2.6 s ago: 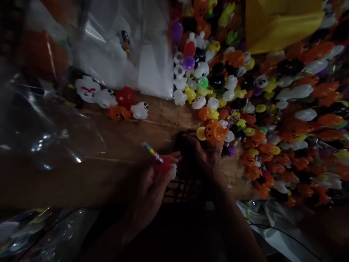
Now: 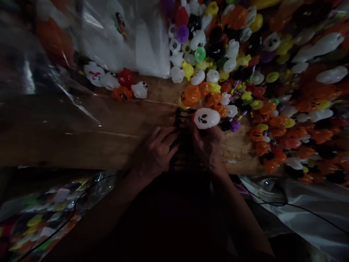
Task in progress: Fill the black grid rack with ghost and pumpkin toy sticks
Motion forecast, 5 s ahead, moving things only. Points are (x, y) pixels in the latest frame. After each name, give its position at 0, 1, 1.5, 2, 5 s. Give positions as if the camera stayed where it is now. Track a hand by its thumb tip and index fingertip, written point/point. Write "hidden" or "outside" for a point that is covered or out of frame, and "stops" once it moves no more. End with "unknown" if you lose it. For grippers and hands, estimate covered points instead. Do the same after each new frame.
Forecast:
black grid rack: (187, 144) (192, 151) (194, 154) (194, 147) (196, 147)
ghost stick with red collar: (206, 118) (183, 122) stops
right hand: (188, 123)/(187, 122) (178, 129)/(174, 128) (297, 93)/(287, 95) (282, 93)/(278, 93) (248, 128)/(249, 127)

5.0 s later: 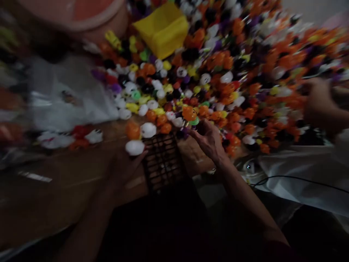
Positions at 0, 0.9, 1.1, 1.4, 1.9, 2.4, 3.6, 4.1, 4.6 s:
black grid rack: (164, 162) (159, 166) stops
white ghost stick: (148, 130) (148, 130) (148, 130) (148, 130) (148, 130) (148, 130) hidden (152, 131) (134, 139)
pumpkin stick with green collar: (190, 114) (154, 144) (153, 146) (149, 154) (171, 148) (164, 133) hidden (147, 139) (129, 148)
left hand: (147, 149)/(144, 144) (145, 153)/(140, 146) (140, 155)/(134, 150) (131, 166)/(125, 152) (135, 150)/(142, 140) (135, 149)/(141, 139) unknown
right hand: (187, 130)/(190, 129) (151, 148)/(152, 151) (152, 149)/(151, 152) (153, 151)/(148, 152) (161, 151)/(157, 151) (151, 148)/(151, 148) (215, 136)/(211, 135) (221, 125)/(220, 122) (180, 163)/(176, 163)

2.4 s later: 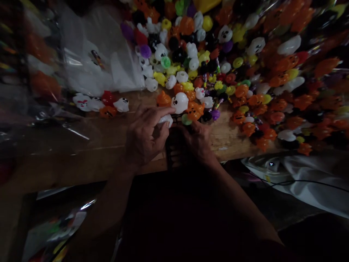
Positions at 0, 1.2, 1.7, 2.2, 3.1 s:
white ghost stick: (180, 103) hidden (187, 106) (165, 112) (171, 113)
pumpkin stick with green collar: (194, 111) hidden (181, 114) (160, 121) (166, 123)
right hand: (178, 125)/(177, 126) (252, 125)/(246, 123) (265, 112)/(262, 109) (205, 146)/(200, 146) (219, 115)/(214, 116)

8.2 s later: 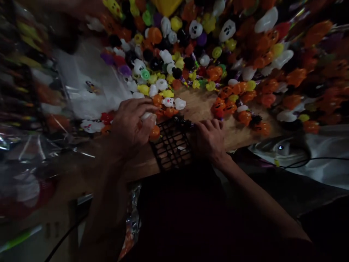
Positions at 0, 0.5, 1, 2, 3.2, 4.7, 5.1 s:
white ghost stick: (147, 117) (149, 122) (152, 120) hidden hidden (140, 114) (140, 114)
black toy stick: (181, 122) (182, 112) (172, 107) (164, 116) hidden (158, 114) (158, 114)
pumpkin stick with red collar: (219, 107) (219, 107) (219, 107) (219, 107) (176, 116) (170, 108) (170, 108)
pumpkin stick with white collar: hidden hidden hidden hidden hidden (218, 127) (189, 129)
left hand: (156, 115)/(159, 110) (151, 125)/(161, 108) (148, 121)/(159, 105) (170, 118)/(169, 108) unknown
right hand: (196, 128)/(193, 126) (185, 127)/(182, 125) (165, 121)/(162, 122) (190, 124)/(188, 119) (175, 123)/(175, 125) (210, 133)/(208, 133) (181, 136)/(180, 140)

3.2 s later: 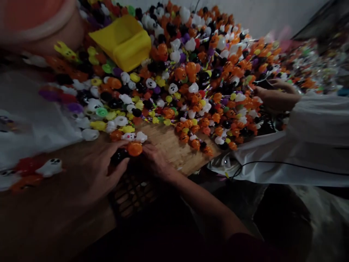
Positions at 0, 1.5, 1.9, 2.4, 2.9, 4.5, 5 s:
black grid rack: (134, 189) (134, 189) (126, 190) stops
pumpkin stick with green collar: hidden (105, 166) (105, 166) (94, 172) (93, 173) (117, 171) (115, 174)
black toy stick: hidden (113, 151) (113, 151) (113, 151) (113, 151) (121, 155) (119, 158)
pumpkin stick with red collar: (135, 149) (127, 146) stops
pumpkin stick with white collar: hidden (174, 156) (148, 162) (139, 150) (141, 156) hidden hidden
right hand: (135, 156)/(135, 158) (168, 162)/(167, 162) (141, 170)/(140, 174) (129, 165)/(129, 162) (131, 167)/(130, 169) (126, 176)/(125, 175) (204, 86)/(199, 86)

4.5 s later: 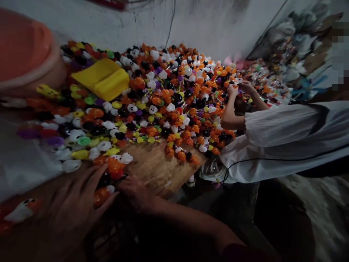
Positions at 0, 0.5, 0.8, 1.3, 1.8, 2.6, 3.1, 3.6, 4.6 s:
black grid rack: (115, 229) (115, 229) (115, 229) (115, 229) (115, 229) (115, 229) (115, 229) (115, 229) (123, 205)
pumpkin stick with green collar: (101, 196) (99, 200) (98, 202) (106, 187) (99, 192) (100, 192) (95, 194) (89, 195) (89, 195)
black toy stick: (105, 179) (103, 180) (103, 181) (100, 180) (98, 180) (97, 182) (94, 183) (90, 184) (90, 184)
ghost stick with black collar: hidden hidden hidden (149, 141) (140, 162) (125, 185) (125, 187) (128, 178) (128, 178)
right hand: (112, 200)/(111, 200) (180, 103)/(176, 103) (179, 100)/(177, 102) (142, 159)/(144, 159) (134, 178)/(131, 177) (129, 189)/(130, 192) (127, 196)/(128, 194) (180, 133)/(178, 128) (116, 203)/(114, 203)

